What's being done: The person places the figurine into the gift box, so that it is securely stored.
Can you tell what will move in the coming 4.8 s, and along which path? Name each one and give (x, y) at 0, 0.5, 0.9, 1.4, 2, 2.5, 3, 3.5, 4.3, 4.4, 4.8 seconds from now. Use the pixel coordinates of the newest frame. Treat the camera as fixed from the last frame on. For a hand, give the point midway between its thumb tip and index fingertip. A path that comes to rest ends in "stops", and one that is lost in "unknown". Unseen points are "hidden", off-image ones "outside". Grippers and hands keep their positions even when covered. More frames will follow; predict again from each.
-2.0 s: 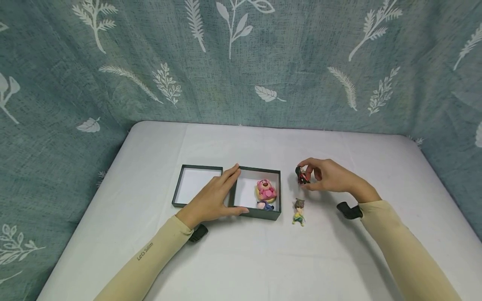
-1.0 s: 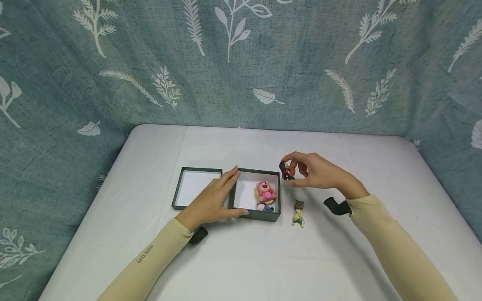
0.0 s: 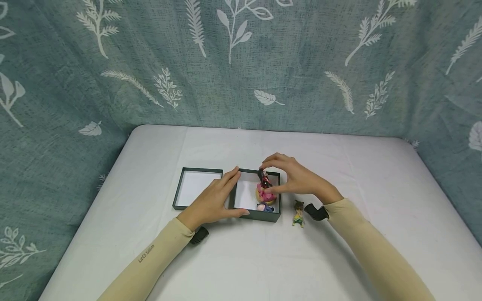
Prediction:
black-haired figurine in red and black: (264, 179) (256, 183) (254, 184) (251, 185) (247, 186) (247, 186) (246, 188) stops
right hand: (268, 178) (260, 183) (256, 184) (253, 185) (251, 187) (250, 187) (250, 188) stops

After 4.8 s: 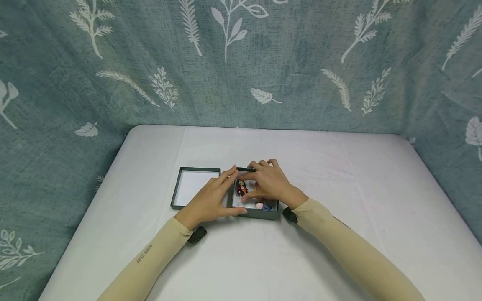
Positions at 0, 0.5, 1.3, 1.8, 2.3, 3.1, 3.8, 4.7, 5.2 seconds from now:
right hand: (245, 189) (246, 189) (247, 189) (247, 189) (247, 189) (247, 187) (280, 180) (295, 203) (295, 206)

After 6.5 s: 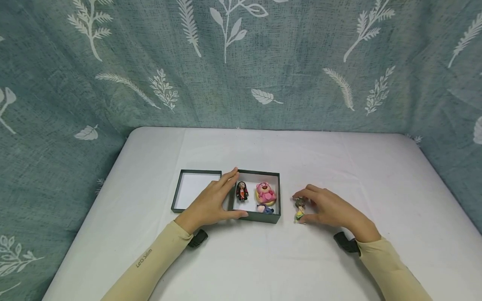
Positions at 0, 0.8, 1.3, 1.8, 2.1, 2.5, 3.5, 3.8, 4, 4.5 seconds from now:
brown-haired figurine in yellow and green: (300, 210) (299, 208) (299, 208) (299, 206) (299, 199) (286, 184) (263, 185) (260, 186) (257, 187) (250, 193)
right hand: (300, 208) (301, 207) (301, 206) (301, 203) (301, 198) (289, 184) (266, 184) (262, 184) (260, 185) (254, 191)

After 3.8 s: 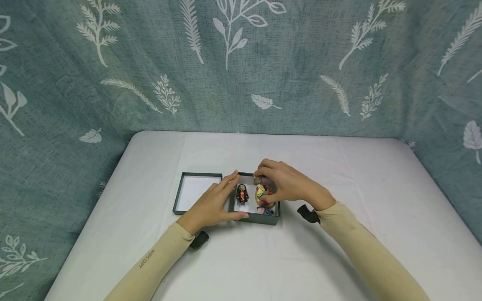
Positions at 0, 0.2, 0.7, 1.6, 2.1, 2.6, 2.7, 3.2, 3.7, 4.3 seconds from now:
brown-haired figurine in yellow and green: (260, 188) (258, 189) (250, 195) (245, 201) (246, 203) (246, 203) (246, 203) (248, 206) stops
right hand: (262, 186) (260, 187) (254, 193) (249, 199) (249, 202) (249, 202) (250, 202) (251, 204) stops

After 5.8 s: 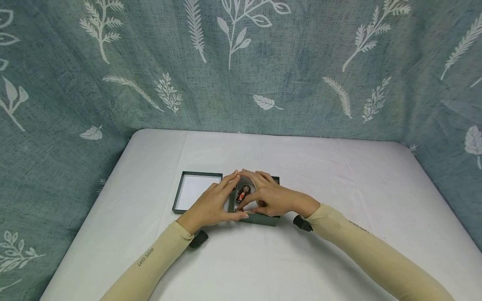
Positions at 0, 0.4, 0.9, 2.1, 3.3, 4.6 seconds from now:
green box lid with white lining: (198, 192) (198, 192) (198, 192) (199, 193) (199, 194) (201, 180)
left hand: (249, 193) (249, 193) (248, 191) (195, 189) (193, 192) (201, 178)
right hand: (251, 209) (251, 208) (248, 202) (230, 204) (229, 202) (231, 191)

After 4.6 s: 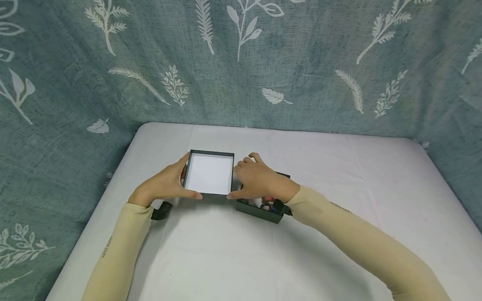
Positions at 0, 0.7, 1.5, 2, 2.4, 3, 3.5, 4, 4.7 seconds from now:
green box lid with white lining: (209, 175) (234, 167) (266, 163) (266, 152) (267, 155) (269, 163) (268, 171) (266, 181) (263, 184)
left hand: (208, 173) (227, 166) (253, 168) (252, 162) (248, 161) (252, 168) (255, 174) (256, 185) (253, 189)
right hand: (239, 186) (261, 177) (291, 171) (296, 160) (298, 159) (293, 168) (288, 175) (285, 189) (281, 193)

